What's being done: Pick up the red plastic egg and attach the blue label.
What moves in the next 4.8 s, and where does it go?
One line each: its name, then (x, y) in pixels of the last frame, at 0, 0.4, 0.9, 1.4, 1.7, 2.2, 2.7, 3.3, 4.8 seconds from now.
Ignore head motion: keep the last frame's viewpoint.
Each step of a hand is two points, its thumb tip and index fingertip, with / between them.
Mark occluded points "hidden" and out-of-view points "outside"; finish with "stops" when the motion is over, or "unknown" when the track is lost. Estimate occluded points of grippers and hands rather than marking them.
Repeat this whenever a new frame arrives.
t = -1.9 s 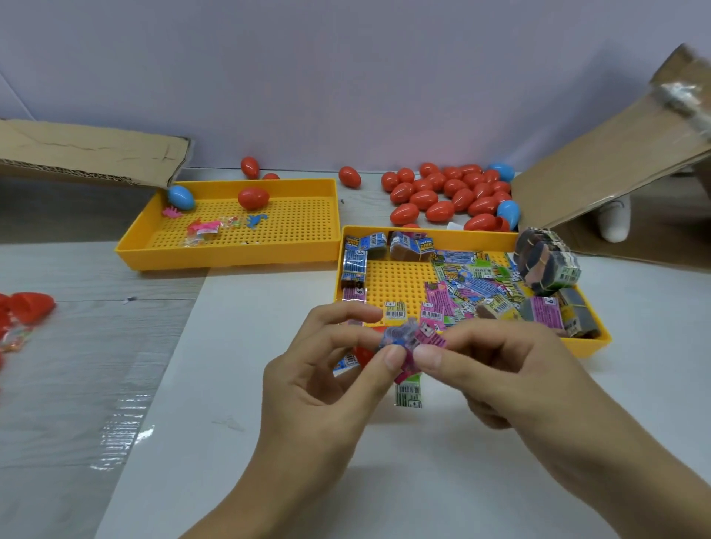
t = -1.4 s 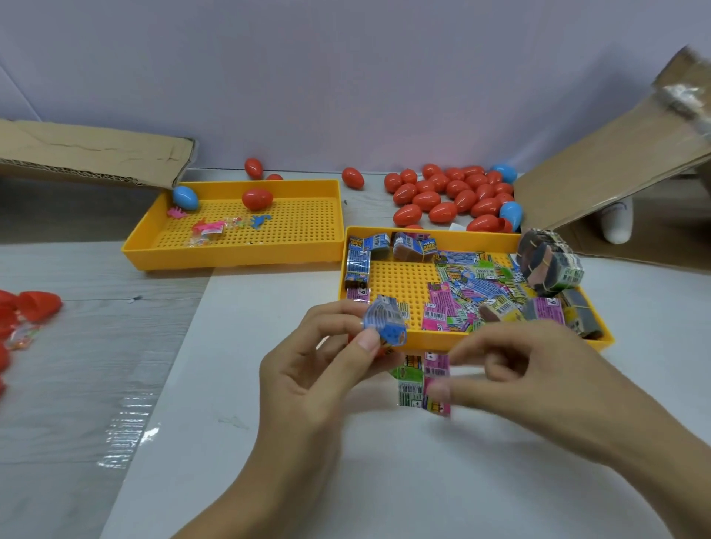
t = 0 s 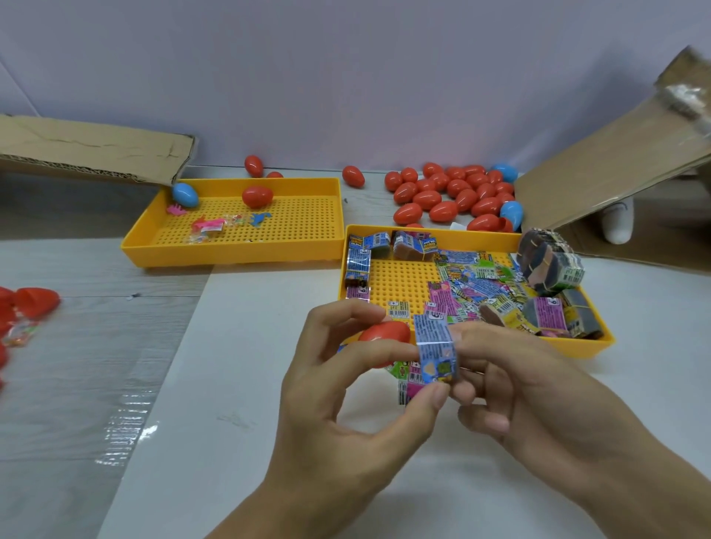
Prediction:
red plastic egg: (384, 337) (388, 346) (395, 350) (392, 350) (374, 342) (379, 339) (372, 335) (391, 336) (386, 349)
blue label sleeve: (435, 348) (425, 357) (432, 375) (430, 404) (423, 344) (418, 366) (416, 375) (420, 333) (417, 345)
left hand: (439, 385)/(419, 349) (409, 363)/(411, 364) (414, 371)/(415, 377) (401, 376)/(416, 382) (395, 364)/(404, 334) (395, 363)/(406, 355) (395, 368)/(404, 361) (407, 362)/(392, 293) (404, 369)/(398, 305)
right hand: (447, 348)/(431, 353) (420, 353)/(436, 287) (449, 374)/(430, 370) (429, 388)/(433, 365) (437, 374)/(459, 325) (435, 377)/(447, 357) (429, 380)/(416, 377) (448, 362)/(432, 349) (426, 348)/(425, 341)

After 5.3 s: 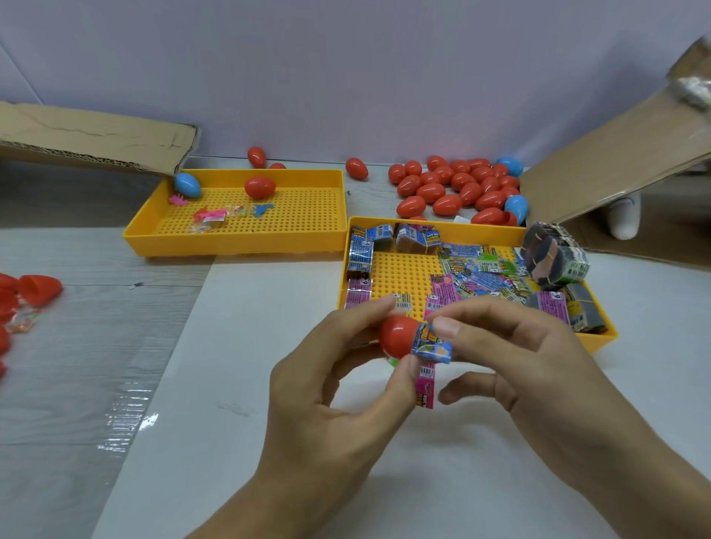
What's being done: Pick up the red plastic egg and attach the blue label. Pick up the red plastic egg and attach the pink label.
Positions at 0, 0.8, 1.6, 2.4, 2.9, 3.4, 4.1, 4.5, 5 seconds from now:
red plastic egg: (401, 337) (423, 345) (439, 356) (414, 344) hidden hidden hidden hidden hidden
blue label sleeve: (432, 343) (447, 354) (439, 355) (420, 342) hidden hidden hidden hidden hidden
red plastic egg: (447, 204) (447, 204) (447, 204) (447, 204) (447, 204) (447, 204) (442, 198) (410, 212) (418, 332)
left hand: (409, 361)/(396, 295) (424, 373)/(406, 306) (432, 378)/(424, 317) (418, 368)/(400, 294) unknown
right hand: (419, 350)/(424, 329) (432, 331)/(406, 336) (446, 321)/(413, 341) (446, 349)/(424, 315) unknown

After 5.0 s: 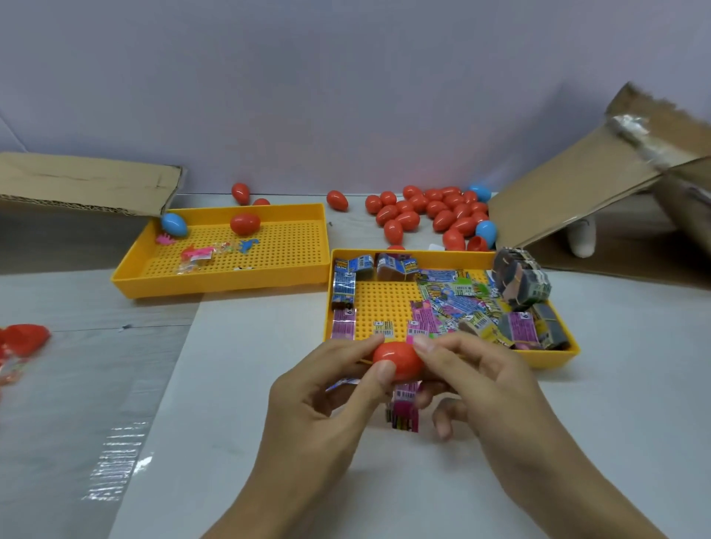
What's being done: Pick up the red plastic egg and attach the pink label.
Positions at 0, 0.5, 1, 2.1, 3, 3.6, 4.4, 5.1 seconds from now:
red plastic egg: (398, 361) (401, 366) (404, 366) (394, 361) (398, 358) (382, 349) (375, 349) (355, 368)
left hand: (398, 363)/(392, 326) (396, 383)/(401, 353) (399, 371)/(398, 351) (394, 389)/(390, 342) (403, 389)/(394, 329) (393, 379)/(376, 335) (387, 370)/(374, 317) (366, 362)/(390, 346)
right hand: (411, 346)/(403, 357) (413, 348)/(417, 376) (415, 349)/(419, 377) (406, 373)/(406, 348) (410, 353)/(410, 341) (426, 349)/(430, 329) (419, 354)/(419, 347) (436, 356)/(421, 342)

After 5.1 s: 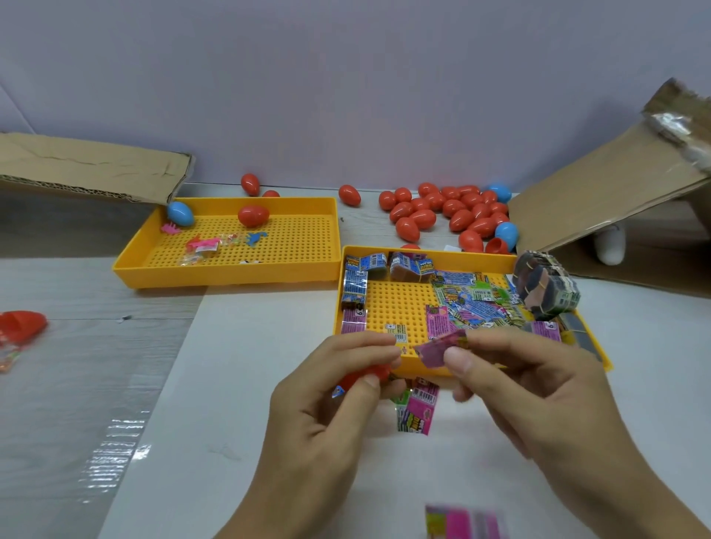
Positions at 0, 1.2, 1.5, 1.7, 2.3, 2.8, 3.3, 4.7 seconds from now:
red plastic egg: (364, 376) (363, 387) (362, 387) (363, 381) (384, 382) (391, 382) (397, 382) (407, 386)
pink label sleeve: (441, 349) (411, 394) (415, 392) (409, 398) (439, 391) (431, 389) (432, 388) (443, 387)
left hand: (377, 371)/(405, 355) (401, 391)/(410, 395) (398, 390)/(409, 395) (386, 393)/(394, 409) (403, 387)/(420, 353) (408, 401)/(422, 354) (419, 406)/(420, 350) (425, 404)/(410, 355)
right hand: (458, 370)/(440, 353) (422, 406)/(416, 377) (421, 415)/(408, 385) (420, 412)/(417, 398) (446, 385)/(424, 358) (438, 386)/(414, 353) (437, 383)/(417, 351) (446, 384)/(434, 365)

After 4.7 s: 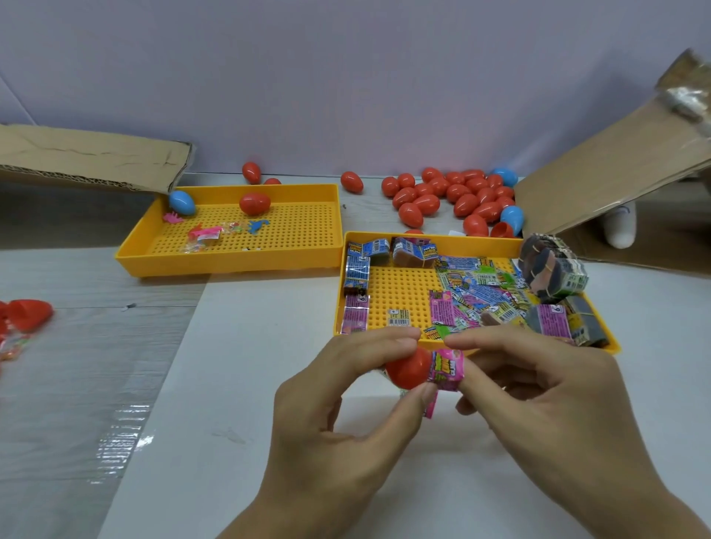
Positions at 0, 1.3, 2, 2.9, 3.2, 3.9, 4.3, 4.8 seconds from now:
red plastic egg: (410, 367) (414, 365) (423, 361) (440, 375) (440, 374) (440, 352) (426, 362) (422, 360)
pink label sleeve: (447, 369) (449, 370) (450, 369) (457, 384) (456, 384) (449, 353) (437, 364) (434, 361)
left hand: (428, 385)/(412, 336) (424, 392)/(411, 326) (422, 381)/(408, 312) (432, 388)/(430, 333) (431, 388)/(426, 323) (414, 386)/(407, 316) (433, 401)/(419, 318) (422, 387)/(412, 307)
right hand: (449, 366)/(437, 346) (466, 370)/(434, 343) (465, 348)/(426, 363) (457, 363)/(426, 367) (457, 359)/(427, 365) (440, 393)/(433, 351) (446, 367)/(428, 354) (435, 392)/(426, 336)

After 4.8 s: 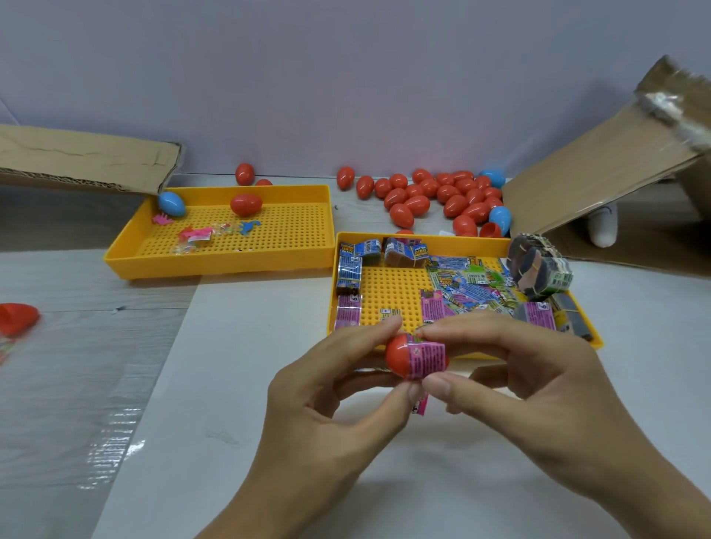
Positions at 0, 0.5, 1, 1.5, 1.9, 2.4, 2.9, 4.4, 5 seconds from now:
red plastic egg: (414, 356) outside hidden hidden hidden hidden hidden hidden hidden
pink label sleeve: (427, 357) outside hidden hidden hidden hidden hidden hidden hidden
red plastic egg: (401, 216) (401, 216) (401, 216) (401, 216) (404, 238) (410, 290) (396, 364) (417, 369) (409, 348)
right hand: (427, 387)/(419, 333) outside (417, 341)/(410, 322) (398, 359)/(389, 350) (407, 355)/(398, 352) (415, 351)/(406, 347) (414, 361)/(412, 365) (440, 343)/(435, 392) (427, 367)/(416, 332)

